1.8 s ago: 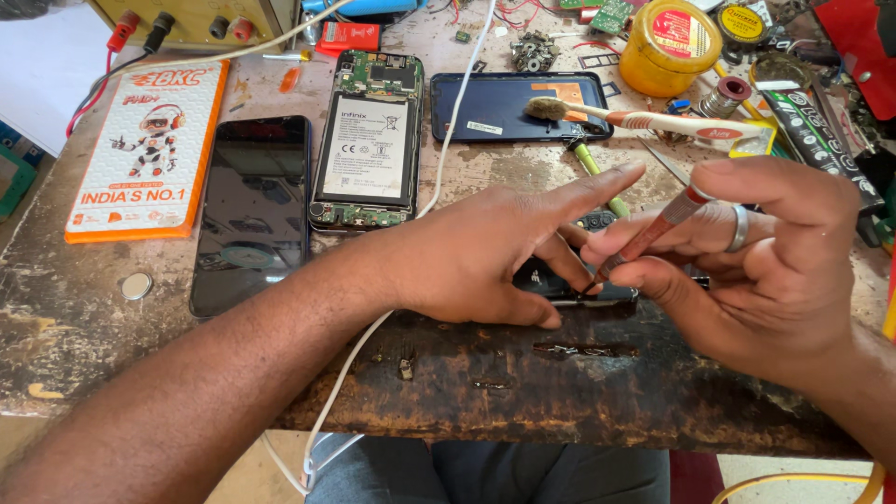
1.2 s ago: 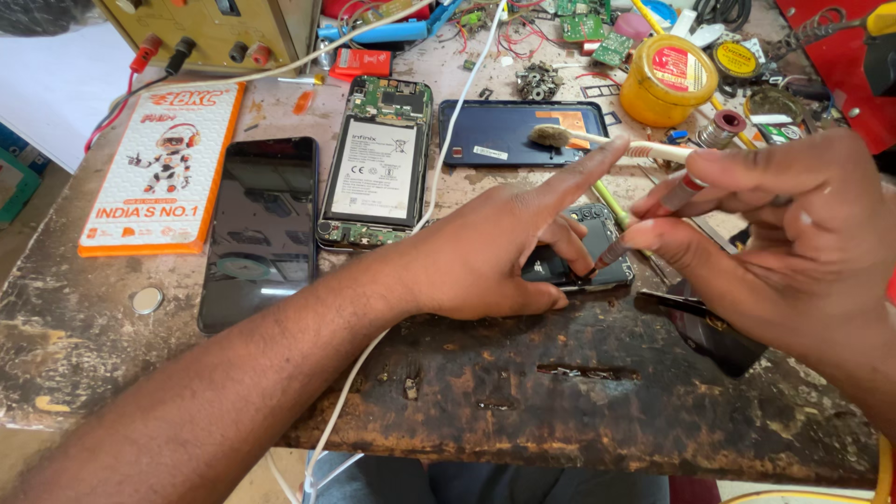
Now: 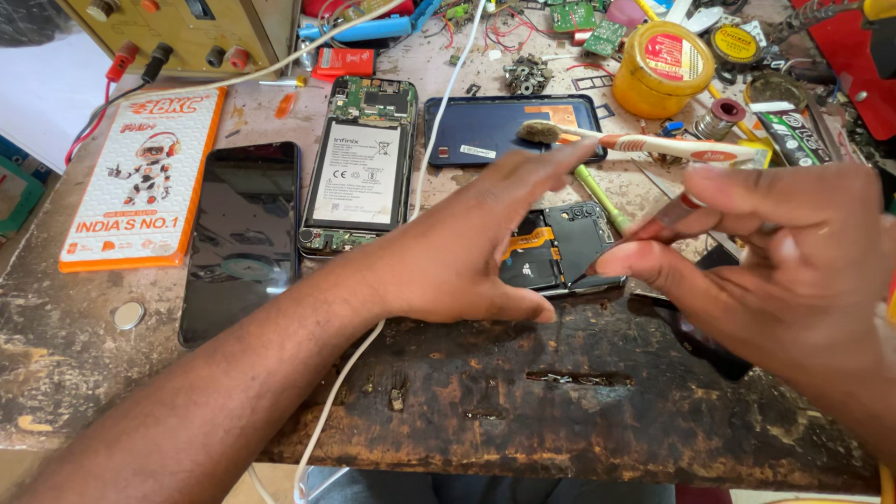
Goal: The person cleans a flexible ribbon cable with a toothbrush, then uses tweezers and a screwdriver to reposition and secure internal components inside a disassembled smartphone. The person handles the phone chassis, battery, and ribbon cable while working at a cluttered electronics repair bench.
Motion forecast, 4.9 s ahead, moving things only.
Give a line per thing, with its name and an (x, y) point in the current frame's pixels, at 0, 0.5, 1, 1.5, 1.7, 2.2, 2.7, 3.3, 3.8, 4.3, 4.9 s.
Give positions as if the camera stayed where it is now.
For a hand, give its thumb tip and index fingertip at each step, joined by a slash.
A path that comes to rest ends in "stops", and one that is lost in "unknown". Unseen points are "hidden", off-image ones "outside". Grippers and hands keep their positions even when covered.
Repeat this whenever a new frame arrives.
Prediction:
orange screwdriver: (648, 234) (628, 235) (639, 236) (692, 153) (669, 183) (661, 171) (661, 171) (671, 197) (666, 153) stops
green screwdriver: (606, 203) (606, 203) (606, 203) (606, 203) (606, 203) (606, 203) (606, 203) (606, 203) (606, 203) (679, 146) (633, 209)
black phone chassis with orange ribbon cable: (529, 255) (518, 255) (522, 260) (531, 268) (541, 263) (551, 233) (558, 240) (533, 276) (530, 273) stops
left hand: (552, 326)/(598, 133) (540, 319)/(527, 216) (543, 325)/(532, 201) (547, 328)/(545, 199) (552, 329)/(555, 179) (576, 286)/(546, 134) (569, 290)/(557, 134) (541, 329)/(531, 204) (544, 326)/(536, 219) (553, 315)/(561, 225) (560, 332)/(582, 275)
right hand: (626, 264)/(653, 198) (619, 271)/(671, 177) (611, 282)/(677, 179) (660, 196)/(714, 91) (654, 224)/(659, 196) (682, 227)/(637, 194) (664, 238)/(615, 218) (681, 195)/(672, 181) (616, 221)/(635, 199) (678, 187)/(703, 90) (639, 264)/(681, 160)

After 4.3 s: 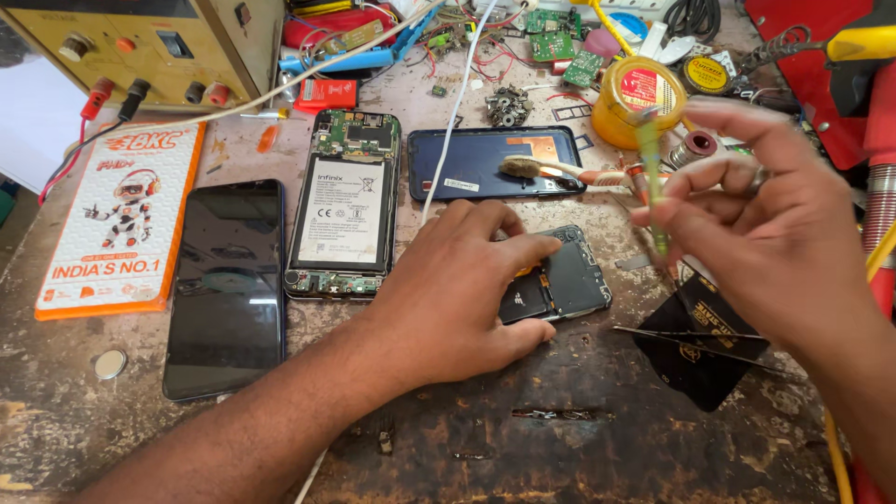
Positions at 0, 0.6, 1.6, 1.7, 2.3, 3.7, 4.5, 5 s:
green screwdriver: (654, 189) (612, 250) (607, 266) (603, 260) (604, 270) (640, 226) (614, 236) (614, 236)
left hand: (538, 337)/(545, 248) (546, 355)/(566, 298) (548, 352)/(564, 296) (548, 352)/(562, 301) (553, 325)/(562, 298) (597, 257)/(597, 226) (553, 343)/(544, 225) (558, 336)/(546, 218)
right hand: (655, 212)/(677, 119) (620, 287)/(658, 191) (616, 292)/(640, 212) (623, 295)/(646, 217) (612, 298)/(645, 215) (622, 247)/(616, 213) (605, 321)/(615, 302) (628, 313)/(605, 283)

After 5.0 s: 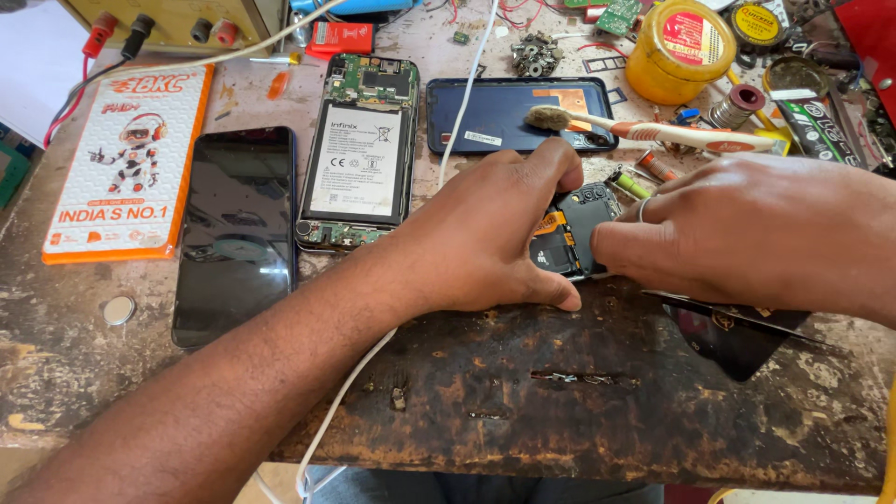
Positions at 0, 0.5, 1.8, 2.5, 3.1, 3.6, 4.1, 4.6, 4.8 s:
black phone chassis with orange ribbon cable: (538, 245) (540, 245) (535, 246) (530, 252) (527, 251) (523, 245) (521, 249) stops
left hand: (575, 305)/(569, 181) (574, 304)/(574, 189) (588, 296)/(609, 251) (582, 293)/(590, 230) (578, 294)/(581, 219) (590, 288)/(593, 230) (579, 293)/(600, 259) (575, 300)/(596, 257) (576, 298)/(578, 240)
right hand: (649, 284)/(626, 253) (621, 299)/(632, 272) (624, 285)/(664, 283) (629, 305)/(623, 275) (625, 299)/(625, 268) (626, 297)/(634, 268) (643, 304)/(616, 270) (635, 312)/(622, 282) (641, 312)/(616, 280)

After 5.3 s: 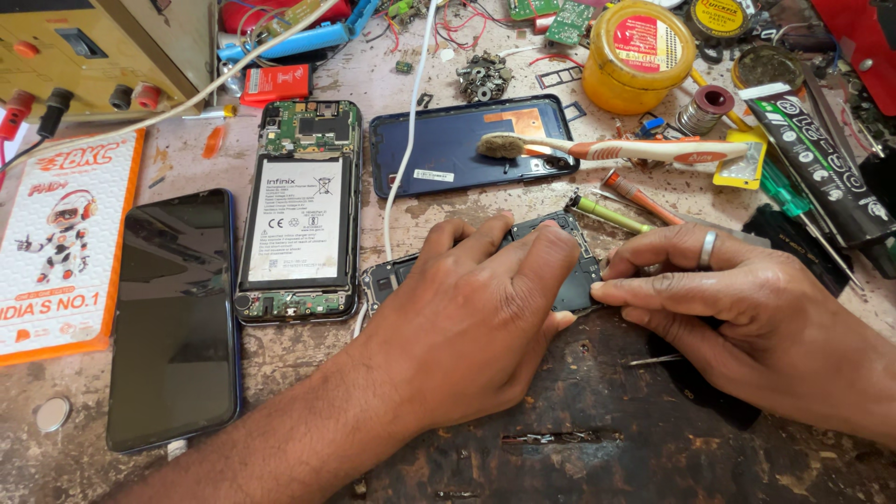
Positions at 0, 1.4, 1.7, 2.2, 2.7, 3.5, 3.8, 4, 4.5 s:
metal tweezers: (658, 360) (692, 277) (718, 174) (753, 192) (732, 217) (746, 219) (734, 216) (730, 208) (705, 199)
left hand: (564, 325)/(555, 260) (554, 326)/(533, 194) (553, 325)/(596, 271) (546, 327)/(564, 290) (542, 334)/(559, 300) (537, 340)/(550, 299) (534, 340)/(544, 300) (533, 340)/(541, 305) (531, 339)/(548, 300)
right hand: (642, 325)/(599, 297) (664, 250)/(668, 202) (716, 175)/(747, 85) (703, 215)/(687, 203) (664, 247)/(660, 234) (671, 245)/(653, 240) (654, 256)/(640, 246) (652, 253)/(638, 243) (641, 262)/(639, 240)

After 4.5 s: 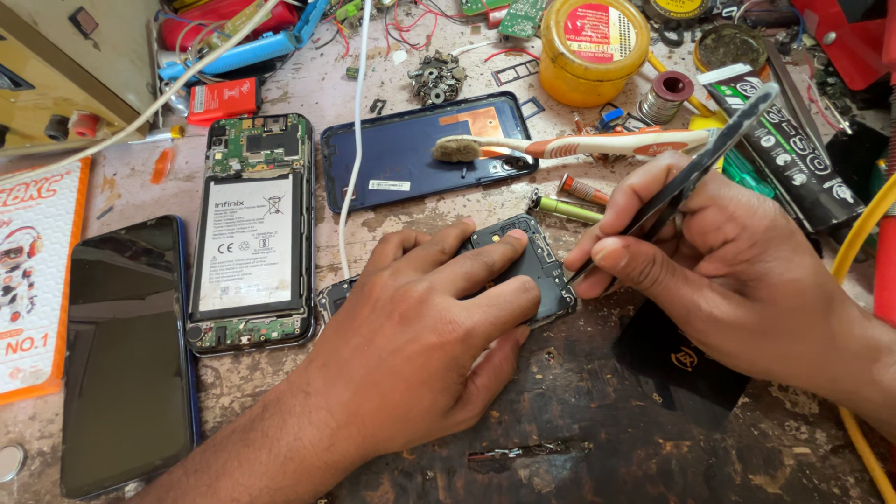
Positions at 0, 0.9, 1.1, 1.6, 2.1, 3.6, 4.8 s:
metal tweezers: (675, 188) (606, 244) (627, 226) (634, 211) (629, 230) (665, 335) (741, 203)
left hand: (508, 342)/(522, 302) (516, 338)/(544, 287) (519, 336)/(547, 290) (526, 345)/(549, 294) (549, 332)/(531, 225) (545, 343)/(544, 292) (528, 344)/(533, 301)
right hand: (615, 256)/(613, 233) (573, 301)/(578, 269) (597, 278)/(602, 253) (605, 236)/(587, 232) (594, 296)/(588, 270) (644, 334)/(603, 303) (630, 290)/(636, 274)

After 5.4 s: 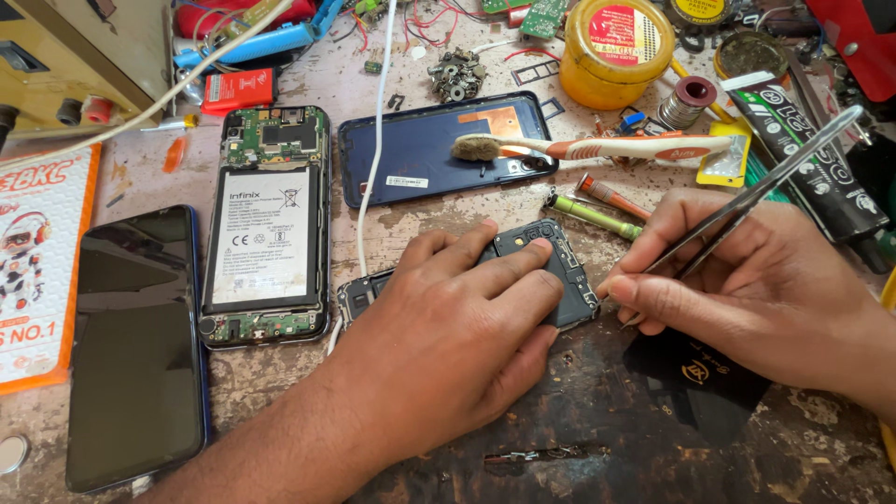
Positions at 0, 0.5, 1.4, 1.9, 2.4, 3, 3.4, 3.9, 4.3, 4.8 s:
metal tweezers: (735, 210) (726, 202) (728, 204) (723, 206) (727, 206) (722, 210) (727, 256) (839, 233) (742, 201) (657, 349)
left hand: (544, 345)/(543, 295) (541, 347)/(542, 295) (540, 336)/(534, 298) (521, 345)/(560, 298) (518, 346)/(569, 304) (523, 344)/(557, 297) (523, 361)/(574, 309) (511, 348)/(584, 308) (553, 368)/(577, 306) (554, 367)/(561, 302)
right hand: (625, 289)/(636, 272) (617, 291)/(625, 272) (614, 298)/(620, 272) (610, 302)/(624, 281) (621, 305)/(633, 281) (621, 309)/(629, 284) (615, 316)/(624, 296) (707, 230)/(708, 196) (685, 247)/(647, 238) (627, 340)/(614, 308)

